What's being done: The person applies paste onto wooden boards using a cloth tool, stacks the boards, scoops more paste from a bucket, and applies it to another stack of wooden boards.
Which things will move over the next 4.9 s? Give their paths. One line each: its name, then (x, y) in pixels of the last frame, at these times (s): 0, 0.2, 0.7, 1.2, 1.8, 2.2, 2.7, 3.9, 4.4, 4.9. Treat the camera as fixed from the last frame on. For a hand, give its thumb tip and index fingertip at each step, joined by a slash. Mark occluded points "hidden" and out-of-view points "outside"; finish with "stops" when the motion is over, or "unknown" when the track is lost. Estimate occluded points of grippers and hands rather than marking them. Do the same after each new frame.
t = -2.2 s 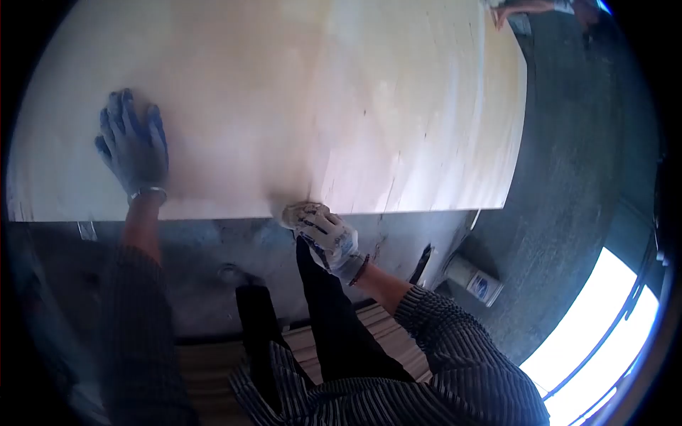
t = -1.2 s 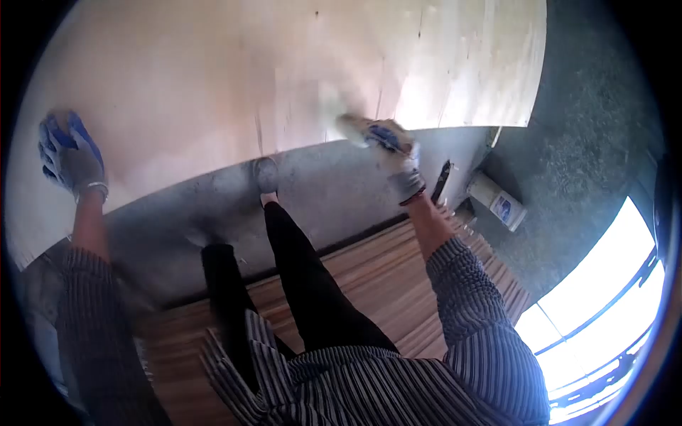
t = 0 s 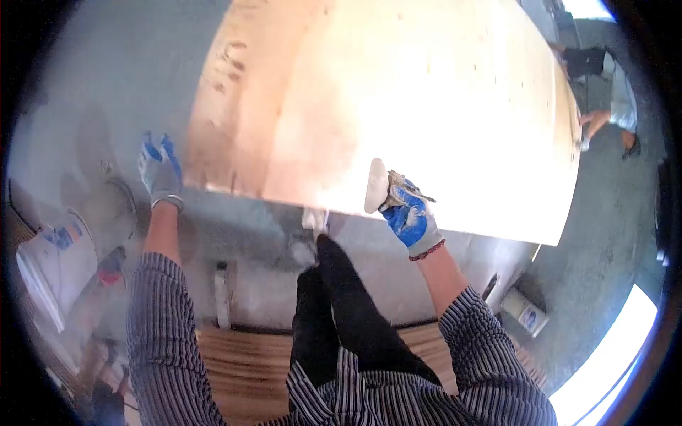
putty scraper with paste: (390, 189) (344, 79) outside (199, 178) (237, 88) (184, 139) (116, 173) hidden hidden hidden
left hand: (159, 138)/(144, 133) (175, 113)/(169, 107) (141, 52)/(145, 50) (147, 123)/(152, 121) (154, 120)/(157, 117) (143, 127)/(148, 127) (91, 248)/(96, 240) unknown
right hand: (400, 181)/(391, 170) (360, 75)/(348, 65) outside (201, 204)/(190, 178) (252, 79)/(255, 73) (198, 147)/(181, 140) (115, 164)/(118, 157) unknown

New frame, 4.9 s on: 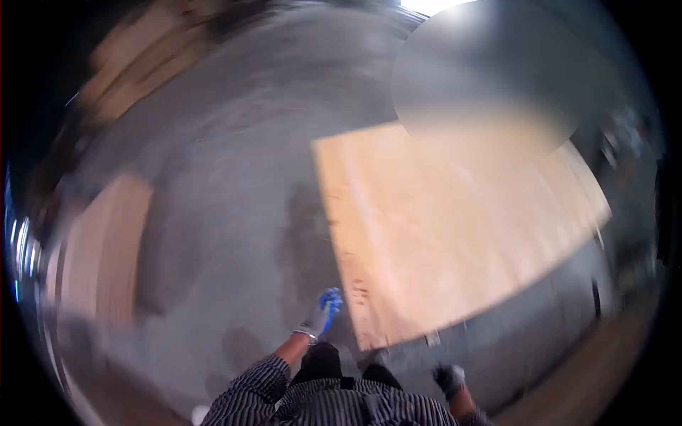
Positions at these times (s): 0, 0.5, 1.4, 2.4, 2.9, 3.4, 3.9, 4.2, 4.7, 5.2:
plywood sheet with red marks: (458, 218) (458, 218) (458, 183) (452, 194) (453, 195) (485, 183) (524, 178) (542, 176) (555, 178) (613, 159)
left hand: (334, 300)/(339, 292) (389, 223)/(392, 223) (374, 175)/(377, 184) (374, 173)/(371, 180) (374, 177)/(373, 182) (377, 183)/(381, 190) (414, 203)/(418, 214) (434, 193)/(435, 204) (433, 155)/(435, 165) (447, 1)/(461, 8)
right hand: (435, 373)/(440, 373) (428, 277)/(426, 279) (421, 261)/(422, 271) (427, 257)/(429, 267) (407, 254)/(407, 262) (405, 261)/(400, 268) (478, 279)/(470, 286) (501, 258)/(496, 265) (495, 319)/(484, 329) (484, 315)/(472, 316)

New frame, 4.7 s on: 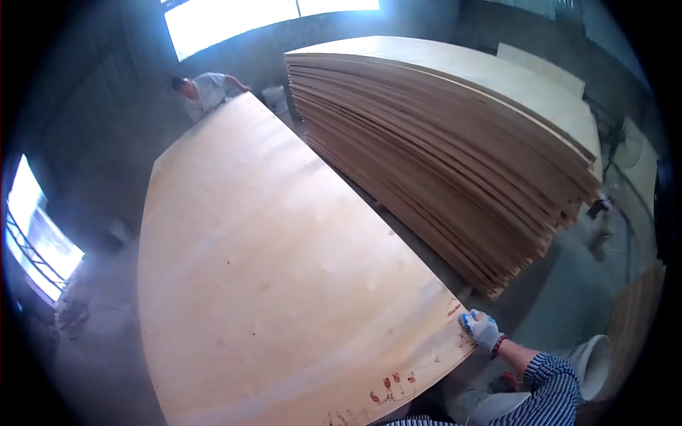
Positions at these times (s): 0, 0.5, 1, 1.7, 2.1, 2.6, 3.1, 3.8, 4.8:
putty scraper with paste: hidden hidden hidden hidden (608, 192) (604, 172) (608, 168) (613, 164) (616, 280)
plywood sheet with red marks: (272, 245) (294, 155) (455, 6) (586, 87) (576, 87) (560, 92) (584, 96) stops
right hand: (464, 315)/(468, 317) (433, 309)/(434, 319) (443, 286)/(435, 306) (575, 182)/(567, 198) (611, 190)/(610, 183) (607, 163)/(608, 158) (605, 165)/(606, 161) (610, 162)/(615, 161) (612, 275)/(612, 273)

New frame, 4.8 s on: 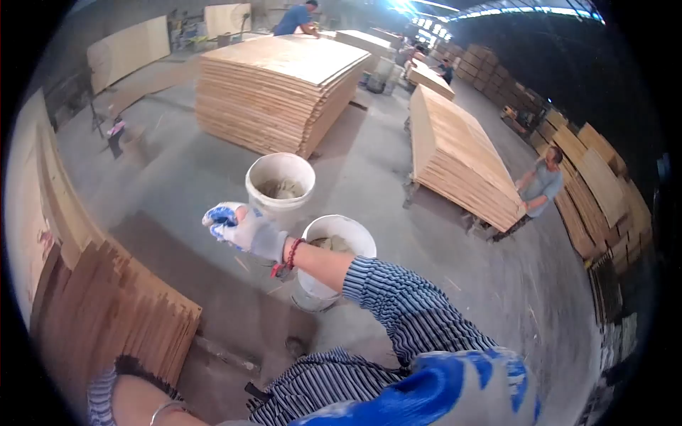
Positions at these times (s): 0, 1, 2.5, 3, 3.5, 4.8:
putty scraper with paste: (221, 218) (370, 246) hidden hidden (319, 225) (146, 237)
left hand: (241, 379)/(253, 346) (92, 206)/(77, 185) (38, 214)/(23, 175) unknown
right hand: (214, 229)/(210, 224) (369, 251)/(367, 245) (326, 231)/(327, 230) unknown

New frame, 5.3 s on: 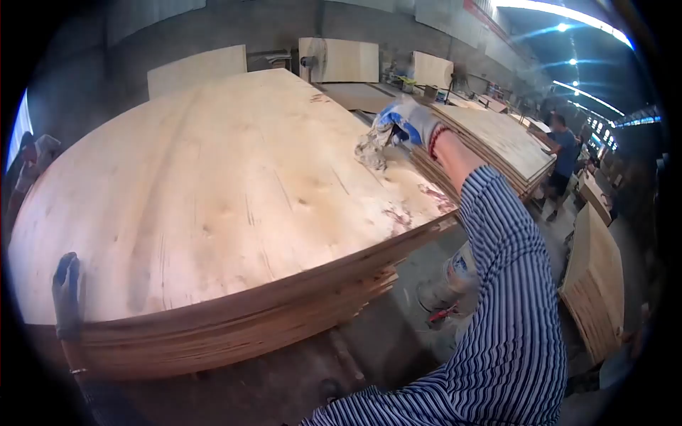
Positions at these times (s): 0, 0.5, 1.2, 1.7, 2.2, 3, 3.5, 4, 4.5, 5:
putty scraper with paste: (378, 144) (404, 220) (285, 166) (182, 143) (191, 141) (134, 302) (167, 191) (85, 254) (41, 302) hidden
left hand: (73, 262)/(74, 255) (63, 270)/(67, 262) (60, 278)/(58, 269) (52, 279)/(52, 263) (36, 306)/(36, 297) (50, 281)/(50, 269) (44, 284)/(45, 274) unknown
right hand: (379, 121)/(375, 120) (410, 206)/(393, 194) (281, 158)/(285, 146) (189, 124)/(179, 103) (189, 113)/(191, 109) (145, 307)/(134, 296) (159, 179)/(164, 166) (76, 235)/(81, 231) (35, 294)/(35, 285) unknown

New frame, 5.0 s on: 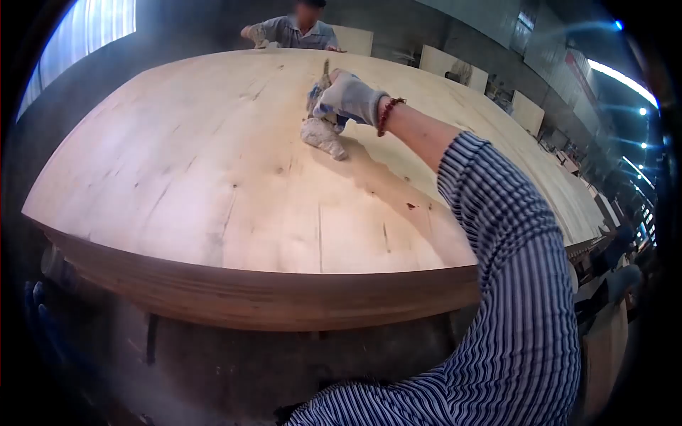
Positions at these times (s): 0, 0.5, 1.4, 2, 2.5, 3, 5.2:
putty scraper with paste: (323, 122) (226, 158) (312, 87) (242, 197) (250, 118) (158, 175) (114, 169)
left hand: (35, 290)/(23, 262) (48, 168)/(46, 156) (44, 236)/(46, 214) (90, 162)/(93, 152) (54, 202)/(55, 183) (38, 261)/(36, 247) unknown
right hand: (315, 98)/(316, 98) (236, 155)/(223, 141) (308, 84)/(310, 78) (259, 198)/(244, 185) (248, 94)/(251, 94) (159, 165)/(161, 146) (111, 147)/(109, 145)

